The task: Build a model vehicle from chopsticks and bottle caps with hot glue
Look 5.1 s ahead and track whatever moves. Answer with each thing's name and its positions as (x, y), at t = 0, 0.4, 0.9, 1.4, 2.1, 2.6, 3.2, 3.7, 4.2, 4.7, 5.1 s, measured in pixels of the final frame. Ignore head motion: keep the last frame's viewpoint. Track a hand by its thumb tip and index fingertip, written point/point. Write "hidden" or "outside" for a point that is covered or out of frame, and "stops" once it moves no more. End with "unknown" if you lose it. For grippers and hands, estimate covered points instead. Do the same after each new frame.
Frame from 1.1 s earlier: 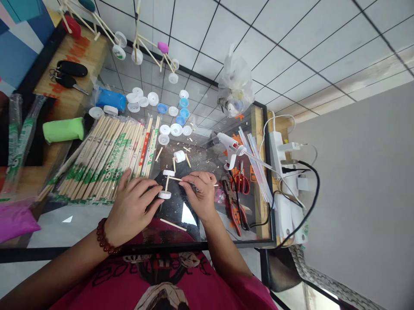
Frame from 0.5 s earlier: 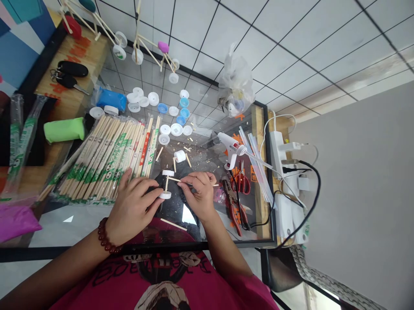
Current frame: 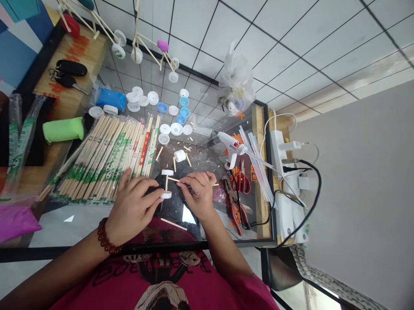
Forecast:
cut wooden chopstick piece: (173, 224) (173, 224) (173, 224) (173, 224) (173, 224) (173, 224) (173, 224) (173, 224) (170, 224) (191, 187) (177, 210)
left hand: (158, 195)/(163, 194) (159, 195)/(162, 193) (157, 193)/(162, 193) (156, 193)/(162, 194) (157, 194)/(163, 194) (157, 195)/(162, 195) (160, 195)/(161, 192) (158, 194)/(160, 192) (159, 196)/(161, 191) (159, 196)/(161, 190) (158, 207)/(165, 211)
right hand: (180, 180)/(180, 183) (177, 182)/(180, 179) (184, 180)/(181, 183) (184, 181)/(181, 183) (180, 181)/(177, 182) (180, 180)/(177, 180) (180, 181)/(180, 177) (188, 183)/(188, 179) (176, 222)/(179, 224) (189, 190)/(190, 186) (176, 213)/(177, 212)

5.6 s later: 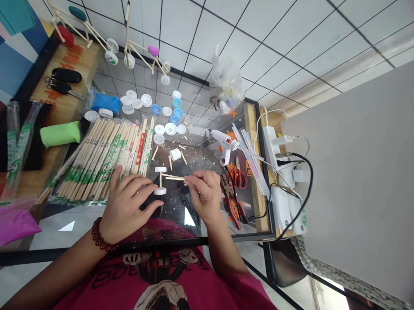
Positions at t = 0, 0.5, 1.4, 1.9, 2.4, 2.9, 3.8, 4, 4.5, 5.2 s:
cut wooden chopstick piece: (178, 179) (172, 185) stops
right hand: (190, 179)/(184, 180) (184, 182)/(176, 184) (183, 183)/(183, 178) (186, 184)/(187, 179) (192, 188)/(190, 186) (187, 184)/(185, 179) (188, 182)/(187, 178) (188, 182)/(187, 178) (187, 184)/(183, 181) (187, 184)/(188, 178)

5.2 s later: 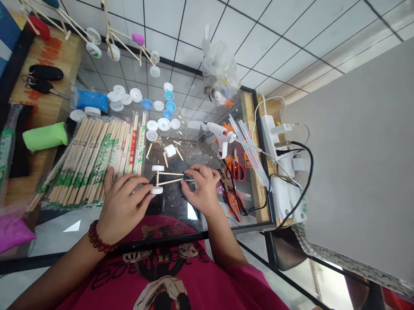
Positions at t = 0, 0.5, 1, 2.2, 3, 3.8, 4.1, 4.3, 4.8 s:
left hand: (150, 191)/(153, 191) (150, 190)/(152, 191) (151, 192)/(154, 193) (150, 193)/(152, 191) (149, 193)/(156, 192) (156, 194)/(155, 164) (156, 193)/(156, 166) stops
right hand: (184, 180)/(184, 174) (184, 179)/(182, 175) (185, 179)/(179, 176) (179, 178)/(173, 173) (182, 174)/(175, 172) (179, 184)/(173, 179) (177, 182)/(172, 183) (176, 184)/(172, 184) (186, 176)/(182, 174)

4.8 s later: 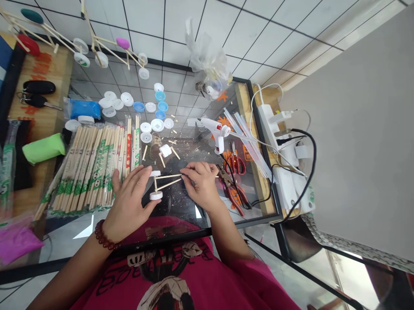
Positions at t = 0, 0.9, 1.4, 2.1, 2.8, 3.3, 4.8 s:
left hand: (155, 193)/(153, 168) (155, 193)/(154, 169) (155, 193)/(153, 169) (154, 196)/(141, 170) (155, 196)/(147, 167) (156, 195)/(150, 169) (123, 194)/(103, 184)
right hand: (184, 174)/(180, 173) (188, 177)/(179, 173) (182, 178)/(179, 179) (198, 168)/(191, 161) (183, 181)/(180, 180) (183, 179)/(179, 181) (192, 170)/(188, 166)

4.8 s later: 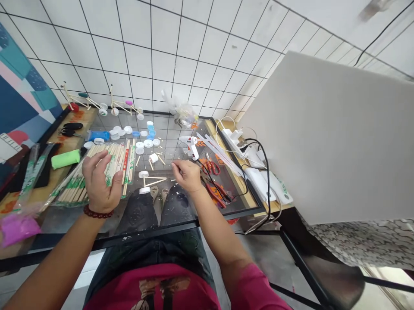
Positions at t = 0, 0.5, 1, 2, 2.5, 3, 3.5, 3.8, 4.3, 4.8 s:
short wooden stick: (138, 160) (138, 160) (138, 160) (138, 160) (140, 154) (143, 147) (167, 157) (173, 157) (173, 161) (172, 162)
left hand: (121, 173)/(111, 156) (113, 168)/(97, 153) (113, 173)/(96, 155) (88, 172)/(65, 155) (141, 161)/(135, 163) (145, 150)/(141, 154) (156, 149)/(152, 153) (159, 162)/(151, 149) (158, 159)/(153, 153) (158, 158)/(150, 150)
right hand: (172, 165)/(170, 166) (170, 164)/(168, 164) (176, 163)/(172, 162) (185, 184)/(181, 184) (170, 157)/(170, 158) (169, 161)/(166, 158) (172, 160)/(170, 161) (177, 161)/(178, 164) (175, 164)/(177, 165) (174, 166)/(174, 166)

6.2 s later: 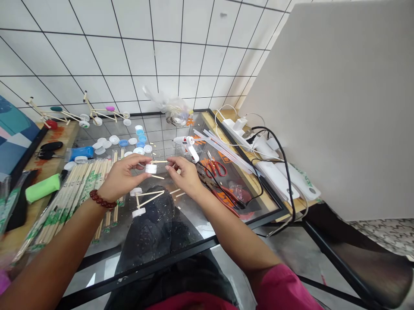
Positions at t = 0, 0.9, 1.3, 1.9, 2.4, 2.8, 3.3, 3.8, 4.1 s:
white bottle-cap wheel with stick fork: (151, 169) (156, 170) (155, 173) (156, 173) (151, 167) (151, 170) (150, 171) (142, 169) (141, 173)
short wooden stick: hidden hidden hidden hidden hidden (160, 174) (159, 174) (170, 172) (168, 166)
left hand: (153, 172)/(153, 161) (158, 174)/(155, 162) (160, 172)/(157, 167) (160, 172)/(157, 167) (153, 166)/(152, 161) (154, 166)/(154, 163) (156, 168)/(153, 166) (148, 164)/(147, 161) (147, 159)/(149, 164)
right hand: (167, 167)/(164, 161) (170, 163)/(166, 165) (165, 166)/(162, 165) (164, 166)/(161, 168) (168, 164)/(165, 159) (164, 173)/(159, 175) (163, 173)/(159, 173) (171, 172)/(172, 173) (170, 169)/(171, 173)

